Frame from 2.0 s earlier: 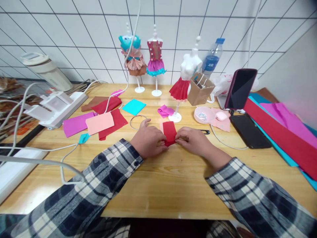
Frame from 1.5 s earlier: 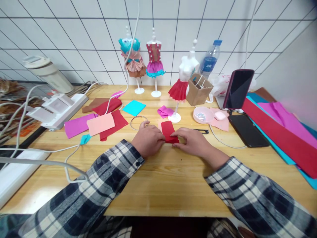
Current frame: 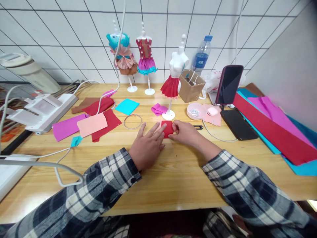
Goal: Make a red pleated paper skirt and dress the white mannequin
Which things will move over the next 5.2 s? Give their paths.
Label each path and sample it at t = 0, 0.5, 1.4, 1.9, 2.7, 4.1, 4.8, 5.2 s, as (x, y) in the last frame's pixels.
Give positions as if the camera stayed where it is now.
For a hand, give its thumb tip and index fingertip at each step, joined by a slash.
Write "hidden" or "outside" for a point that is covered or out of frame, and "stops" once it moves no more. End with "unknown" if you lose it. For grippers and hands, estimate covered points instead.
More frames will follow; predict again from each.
red and pink layered paper piece: (167, 128) (165, 129) (165, 152) (167, 147) (166, 147) (165, 148) (166, 144) (165, 124)
left hand: (164, 144)/(167, 136) (161, 138)/(161, 138) (160, 144)/(161, 145) (159, 137)/(159, 137) (158, 138)/(159, 140) (162, 139)/(159, 139) (160, 136)/(159, 137) (156, 126)/(163, 125)
right hand: (171, 136)/(174, 133) (169, 138)/(167, 136) (168, 142)/(167, 143) (169, 135)/(168, 136) (174, 137)/(170, 138) (171, 137)/(170, 136) (172, 137)/(168, 137) (169, 124)/(166, 121)

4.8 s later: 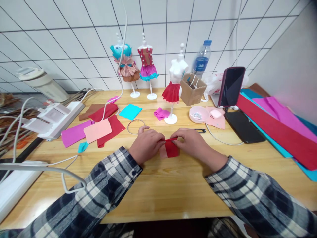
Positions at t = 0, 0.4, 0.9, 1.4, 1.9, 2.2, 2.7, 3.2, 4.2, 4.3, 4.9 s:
red and pink layered paper piece: (170, 148) (168, 128) (167, 130) (165, 137) (166, 138) (166, 138) (166, 137) (166, 137) (164, 134) (165, 135) (168, 152)
left hand: (164, 141)/(163, 141) (159, 130)/(166, 129) (161, 132)/(165, 133) (164, 145)/(162, 147) (162, 144)/(163, 146) (160, 143)/(161, 142) (161, 144)/(166, 145) (160, 143)/(162, 146) (159, 138)/(162, 140) (161, 138)/(163, 136) (165, 144)/(166, 148)
right hand: (175, 141)/(171, 141) (172, 128)/(169, 125) (171, 131)/(168, 131) (172, 144)/(168, 145) (173, 144)/(170, 144) (173, 144)/(173, 144) (172, 144)/(173, 143) (172, 142)/(173, 141) (170, 138)/(170, 138) (171, 137)/(170, 137) (169, 144)/(168, 146)

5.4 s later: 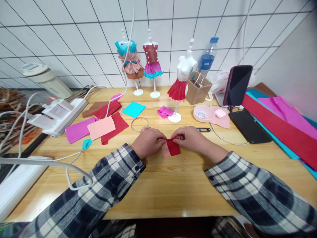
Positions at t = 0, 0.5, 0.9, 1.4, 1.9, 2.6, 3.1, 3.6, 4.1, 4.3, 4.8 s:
thin white tape roll: (140, 124) (140, 124) (140, 124) (140, 124) (140, 124) (140, 124) (140, 124) (140, 124) (147, 122) (158, 126) (164, 130)
left hand: (165, 141)/(166, 142) (163, 139)/(166, 139) (162, 140)/(164, 143) (161, 144)/(163, 145) (165, 141)/(166, 142) (165, 138)/(165, 140) (165, 135)/(165, 134) (137, 134)/(136, 132) (148, 129)/(146, 130) (157, 135)/(156, 137) (165, 145)/(170, 143)
right hand: (176, 140)/(172, 140) (176, 138)/(171, 138) (176, 138)/(173, 140) (183, 141)/(175, 144) (177, 140)/(174, 138) (174, 140)/(173, 137) (175, 133)/(173, 133) (175, 137)/(174, 130) (174, 135)/(173, 135) (176, 129)/(173, 125) (169, 140)/(168, 131)

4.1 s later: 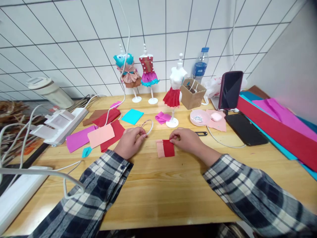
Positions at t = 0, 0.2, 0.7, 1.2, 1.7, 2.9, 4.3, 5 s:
thin white tape roll: (146, 128) (156, 132) (161, 136) (159, 137) (157, 139) (156, 141) (128, 131) (132, 136)
left hand: (147, 135)/(145, 136) (155, 141)/(154, 143) (162, 151)/(167, 149) (162, 151)/(167, 149) (162, 151)/(165, 148) (162, 150)/(166, 142) (138, 139)/(142, 136) (142, 144)/(144, 145)
right hand: (172, 140)/(171, 141) (173, 134)/(171, 130) (166, 146)/(165, 137) (165, 147)/(165, 139) (165, 147)/(164, 144) (166, 145)/(163, 144) (178, 132)/(176, 136) (174, 138)/(173, 141)

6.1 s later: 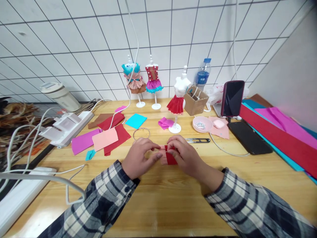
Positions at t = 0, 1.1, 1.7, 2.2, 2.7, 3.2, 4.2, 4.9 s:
left hand: (162, 153)/(161, 149) (164, 153)/(166, 156) (163, 158)/(165, 159) (163, 156)/(163, 158) (162, 155)/(163, 158) (161, 155)/(161, 161) (163, 153)/(163, 157) (163, 154)/(164, 157)
right hand: (170, 149)/(169, 152) (173, 147)/(171, 144) (168, 157)/(164, 155) (167, 155)/(165, 158) (166, 156)/(162, 153) (164, 159)/(160, 157) (166, 156)/(162, 153) (166, 155)/(163, 153)

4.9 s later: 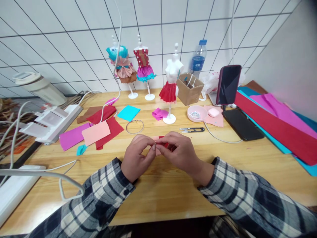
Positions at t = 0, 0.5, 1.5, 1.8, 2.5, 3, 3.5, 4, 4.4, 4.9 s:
left hand: (155, 145)/(156, 148) (156, 146)/(158, 150) (152, 149)/(157, 149) (152, 148)/(157, 148) (152, 150)/(158, 148) (155, 151)/(159, 152) (157, 150)/(160, 150) (161, 144)/(161, 129) (165, 139)/(164, 136) (162, 139)/(163, 140)
right hand: (158, 146)/(156, 144) (160, 146)/(160, 147) (199, 72)/(196, 71) (196, 77)/(190, 75) (161, 146)/(156, 142) (160, 148)/(159, 147) (162, 148)/(157, 147) (173, 131)/(168, 130) (171, 137)/(168, 123) (171, 136)/(170, 121)

